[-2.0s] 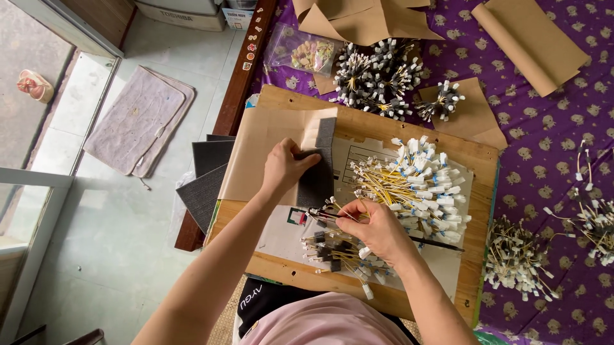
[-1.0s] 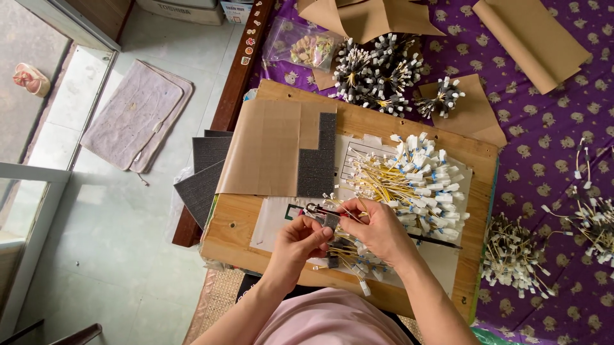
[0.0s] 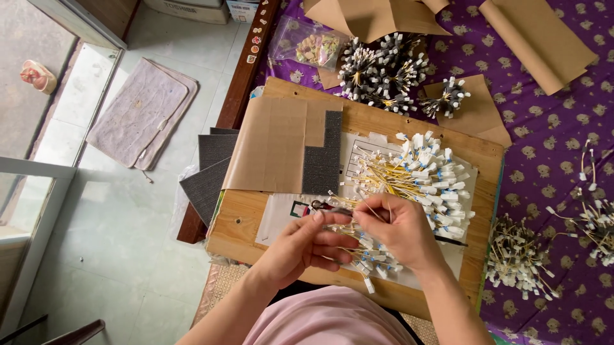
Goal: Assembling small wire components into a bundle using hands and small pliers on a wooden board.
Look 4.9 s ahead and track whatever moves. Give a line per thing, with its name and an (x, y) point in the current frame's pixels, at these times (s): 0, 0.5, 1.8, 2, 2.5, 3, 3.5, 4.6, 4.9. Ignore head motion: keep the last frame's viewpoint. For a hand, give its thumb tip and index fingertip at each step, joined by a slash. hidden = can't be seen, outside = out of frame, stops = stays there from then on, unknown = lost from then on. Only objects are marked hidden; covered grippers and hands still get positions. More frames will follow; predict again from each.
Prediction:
black foam sheet on brown backing paper: (284, 147) (284, 147) (284, 147) (284, 147) (268, 145) (279, 146) (290, 145) stops
small dark foam square: hidden hidden hidden hidden hidden hidden hidden (302, 183) (329, 219)
few thin wires with white connectors: (369, 211) (377, 217) (371, 219) (378, 199) (354, 209) (346, 208) (346, 205) (338, 203) (341, 210)
left hand: (322, 215)/(348, 221) (341, 210)/(350, 219) (345, 233)/(344, 213) (338, 234)/(337, 231) (276, 168)/(267, 142) (297, 166)/(293, 152) (332, 182)/(317, 166) (298, 190)/(291, 169) (326, 223)/(324, 222)
right hand: (357, 217)/(355, 221) (356, 227)/(356, 222) (352, 227)/(352, 237) (382, 205)/(366, 209) (355, 213)/(345, 204) (343, 210)/(339, 210) (341, 208)/(340, 206) (333, 212)/(334, 207) (345, 216)/(340, 207)

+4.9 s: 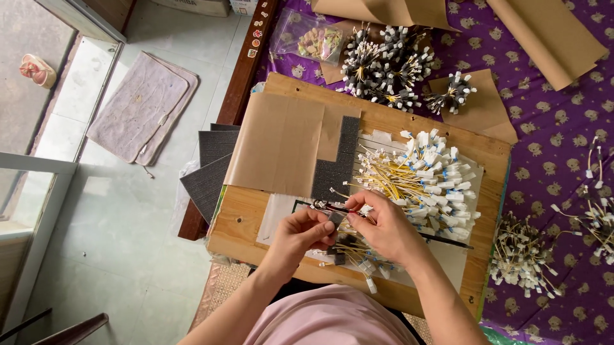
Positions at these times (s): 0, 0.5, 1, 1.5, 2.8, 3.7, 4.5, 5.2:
small dark foam square: (335, 219) (338, 214) (348, 219) (348, 217) hidden hidden hidden hidden
few thin wires with white connectors: (347, 211) (349, 213) (359, 220) (359, 222) (339, 202) (345, 202) (347, 211) (349, 224)
left hand: (331, 224)/(329, 222) (340, 214)/(332, 220) (330, 206)/(356, 211) (322, 198)/(337, 195) (319, 201)/(319, 210) (328, 175)/(314, 163) (330, 224)/(327, 228) (301, 197)/(341, 213)
right hand: (351, 217)/(346, 208) (351, 219)/(348, 212) (357, 228)/(359, 231) (360, 230)/(362, 234) (342, 219)/(336, 206) (345, 215)/(343, 203) (347, 220)/(341, 207) (354, 227)/(353, 231)

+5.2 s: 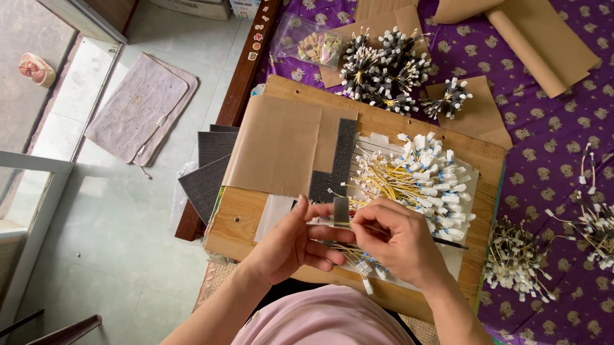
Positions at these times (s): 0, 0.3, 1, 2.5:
small dark foam square: (342, 211) (345, 226) (348, 230) hidden
left hand: (302, 197)/(341, 214) (348, 235)/(350, 204) (348, 244)/(348, 198) (325, 178)/(308, 169)
right hand: (355, 227)/(354, 231) (359, 226)/(359, 235) (359, 230)/(362, 241) (420, 153)/(427, 171)

